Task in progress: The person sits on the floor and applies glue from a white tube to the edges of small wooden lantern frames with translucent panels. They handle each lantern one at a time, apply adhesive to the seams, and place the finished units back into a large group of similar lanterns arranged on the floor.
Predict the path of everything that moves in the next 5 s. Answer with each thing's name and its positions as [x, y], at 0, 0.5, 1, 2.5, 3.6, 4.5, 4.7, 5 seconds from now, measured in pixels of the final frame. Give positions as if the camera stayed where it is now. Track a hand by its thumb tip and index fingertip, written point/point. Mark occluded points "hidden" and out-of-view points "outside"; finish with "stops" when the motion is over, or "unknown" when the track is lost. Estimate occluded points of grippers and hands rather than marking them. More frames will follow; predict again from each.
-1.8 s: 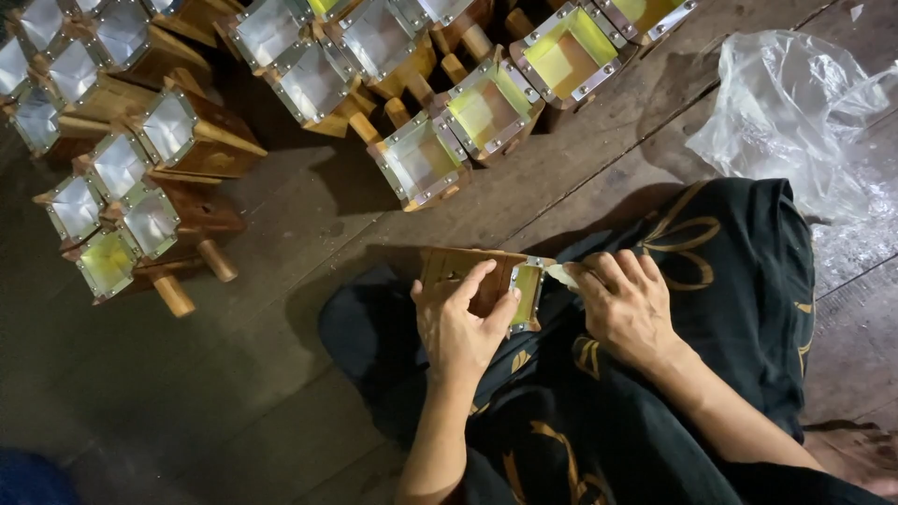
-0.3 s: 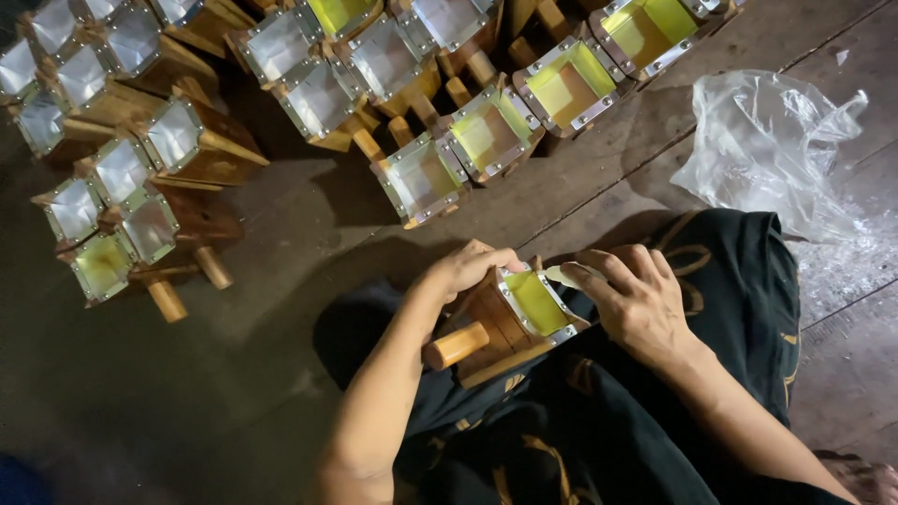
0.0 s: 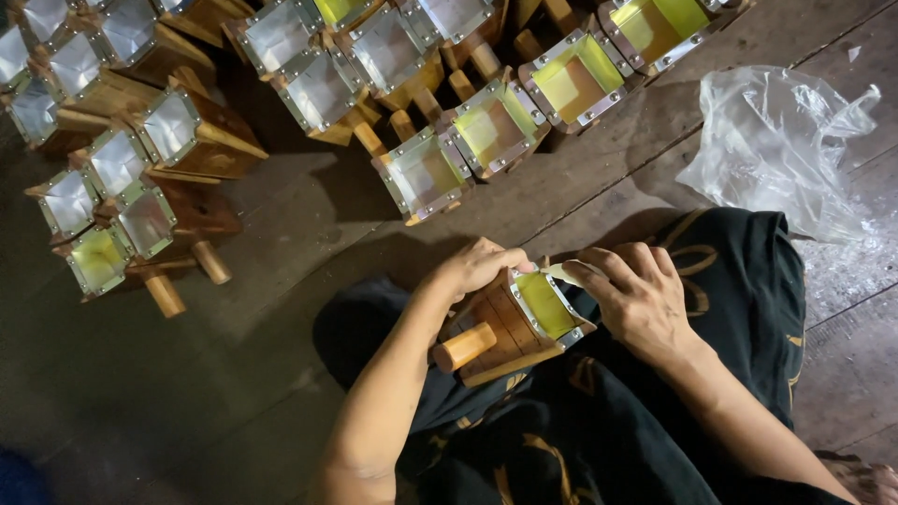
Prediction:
wooden lantern with yellow panel: [519, 323] [517, 323] [503, 309] [567, 263] [558, 260] [518, 288] stops
white glue tube: [564, 274] [561, 276] [602, 262] [607, 368] [587, 351] [611, 341] [599, 340] [593, 341]
left hand: [532, 265]/[519, 276] [532, 262]/[520, 275] [489, 252]/[498, 250] [539, 322]/[509, 282] [535, 325]/[499, 295] [543, 340]/[490, 323] [544, 341]/[495, 325] [547, 342]/[497, 328]
right hand: [599, 271]/[573, 271] [599, 273]/[571, 274] [608, 268]/[607, 247] [599, 378]/[608, 348] [601, 355]/[593, 339] [607, 345]/[617, 331] [598, 345]/[605, 331] [592, 347]/[597, 331]

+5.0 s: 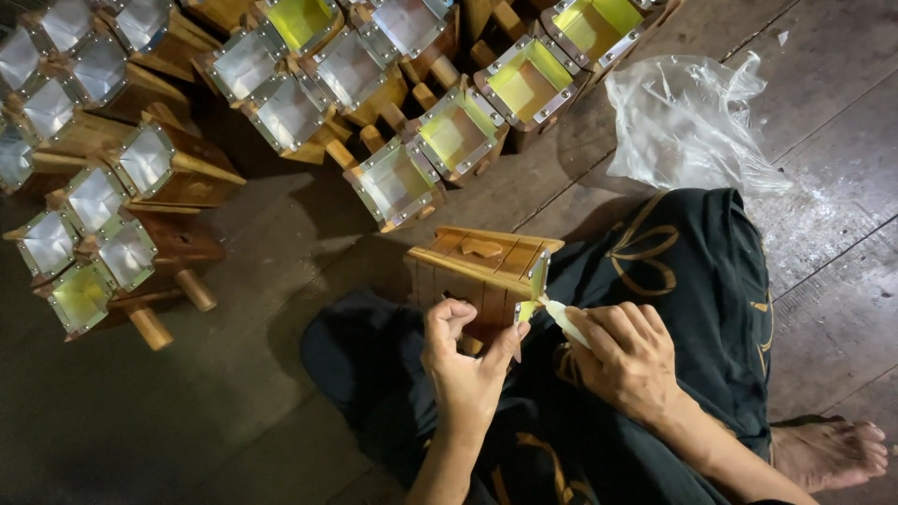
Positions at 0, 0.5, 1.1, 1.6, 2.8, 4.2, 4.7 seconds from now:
wooden lantern with yellow panel: [488, 275] [486, 279] [472, 298] [466, 303] [429, 291] [434, 298] [439, 302]
white glue tube: [567, 321] [561, 321] [572, 301] [552, 306] [533, 212] stops
left hand: [522, 325]/[473, 316] [523, 327]/[466, 312] [510, 318]/[477, 277] [508, 321]/[477, 281] [436, 348]/[388, 351] [450, 354]/[398, 365] [450, 360]/[403, 369]
right hand: [567, 327]/[570, 311] [572, 331]/[568, 314] [584, 305]/[577, 294] [570, 311]/[558, 305] [536, 258]/[539, 233] [499, 317]/[504, 252] [504, 296]/[499, 269]

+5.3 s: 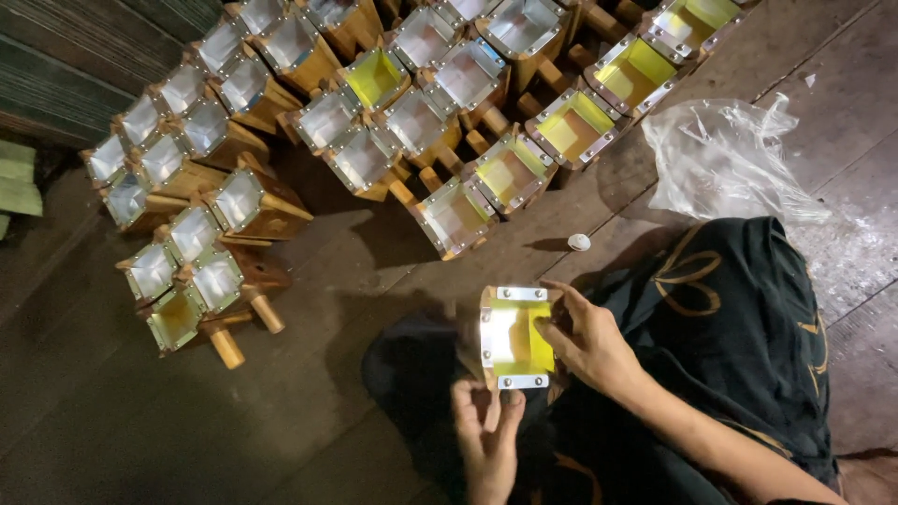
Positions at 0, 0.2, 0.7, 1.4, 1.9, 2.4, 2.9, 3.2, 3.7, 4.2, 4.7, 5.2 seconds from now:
wooden lantern with yellow panel: [511, 338] [498, 356] [473, 371] [489, 378] [487, 378] [477, 373] [473, 384] [466, 385] [452, 402] [451, 402] [409, 412] [419, 418]
left hand: [517, 396]/[492, 385] [467, 423]/[473, 421] [468, 374]/[443, 335] [487, 334]/[478, 329] [480, 337]/[472, 327] [437, 355]/[415, 309] [434, 365]/[430, 339] [438, 355]/[420, 323] [444, 417]/[410, 382] [440, 418]/[410, 380] [376, 431]/[360, 390] [388, 432]/[372, 407]
right hand: [539, 322]/[539, 284] [524, 342]/[520, 320] [493, 359]/[493, 308] [488, 369]/[499, 311] [485, 367]/[497, 314] [498, 363]/[496, 312] [468, 351]/[461, 326] [466, 351]/[451, 323] [430, 356]/[448, 344] [443, 362]/[434, 344] [433, 364]/[428, 353] [436, 385]/[429, 367]

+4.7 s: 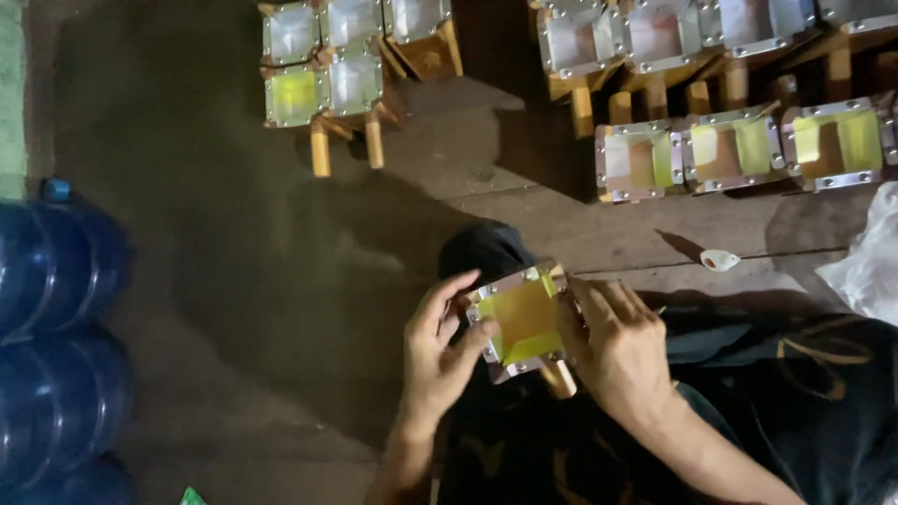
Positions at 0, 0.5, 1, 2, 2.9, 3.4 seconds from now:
wooden lantern with yellow panel: [521, 324] [514, 332] [532, 335] [518, 307] [476, 136] [492, 158]
left hand: [491, 324]/[476, 276] [468, 326]/[467, 295] [533, 432]/[519, 358] [534, 356]/[471, 282] [507, 161]/[441, 169] [488, 142]/[465, 97]
right hand: [567, 296]/[566, 283] [558, 316]/[561, 296] [578, 330]/[584, 306] [600, 314]/[593, 279] [514, 191]/[522, 159] [533, 206]/[538, 188]

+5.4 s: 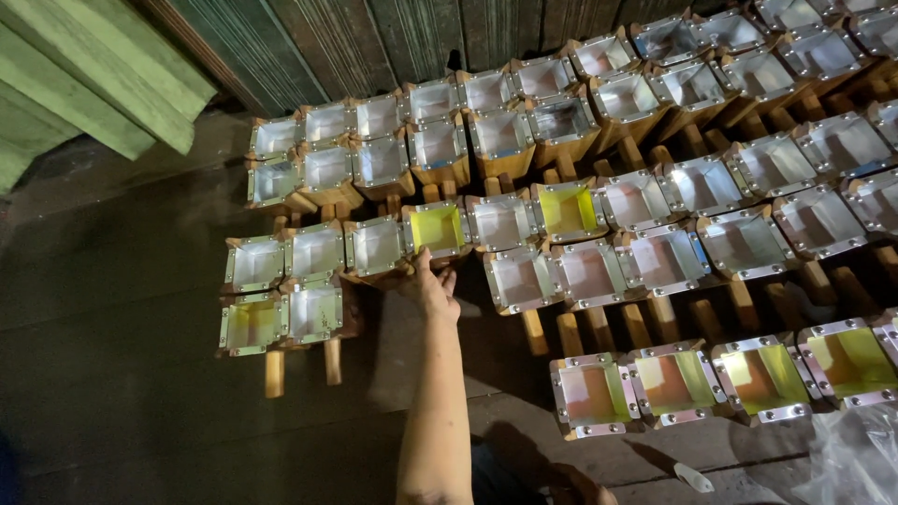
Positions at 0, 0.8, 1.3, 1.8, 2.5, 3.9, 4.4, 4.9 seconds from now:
wooden lantern with white panel: [377, 248] [382, 254] [371, 250] [379, 277] [390, 289] outside outside outside
left hand: [424, 245]/[423, 260] [375, 268]/[381, 273] [366, 267]/[356, 279] [379, 290]/[371, 302] [396, 307]/[376, 314] [476, 420]/[468, 387] [450, 254]/[454, 243] [461, 262]/[454, 240]

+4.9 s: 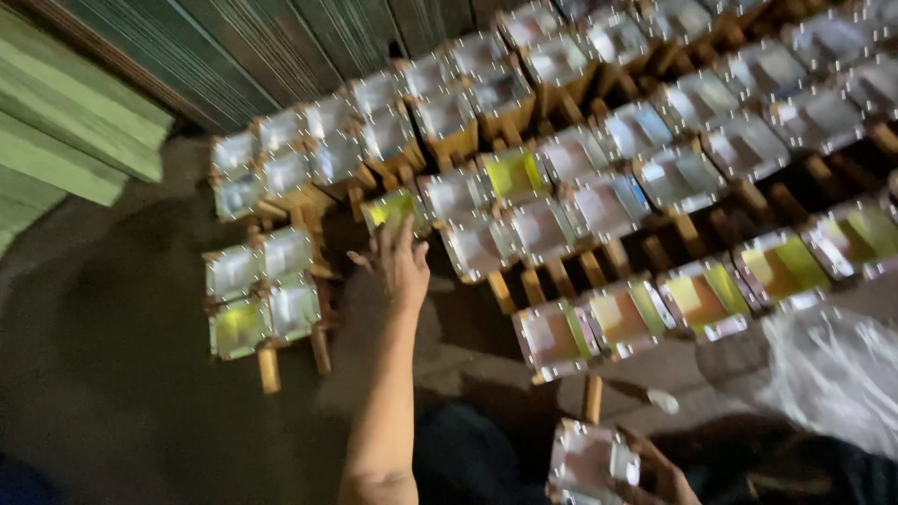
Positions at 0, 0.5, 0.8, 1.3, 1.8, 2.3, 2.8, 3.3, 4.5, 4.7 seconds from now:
white glue tube: [662, 401] [662, 401] [662, 401] [662, 401] [662, 401] [662, 401] [672, 404] outside outside outside
wooden lantern with white panel: [592, 462] [609, 498] outside outside outside [568, 488] [490, 436] [478, 433] stops
left hand: [422, 242]/[411, 222] [545, 473]/[540, 448] outside/[581, 469] outside/[565, 476] outside/[558, 498] outside/[507, 503] [488, 494]/[444, 501] [486, 482]/[448, 493] [486, 484]/[453, 493] [486, 483]/[454, 490]
right hand: [613, 480]/[619, 428] outside/[633, 468] outside/[659, 467] outside/[669, 473] outside/[667, 475] [674, 484]/[689, 442] [652, 397]/[660, 387] outside/[549, 501] outside outside

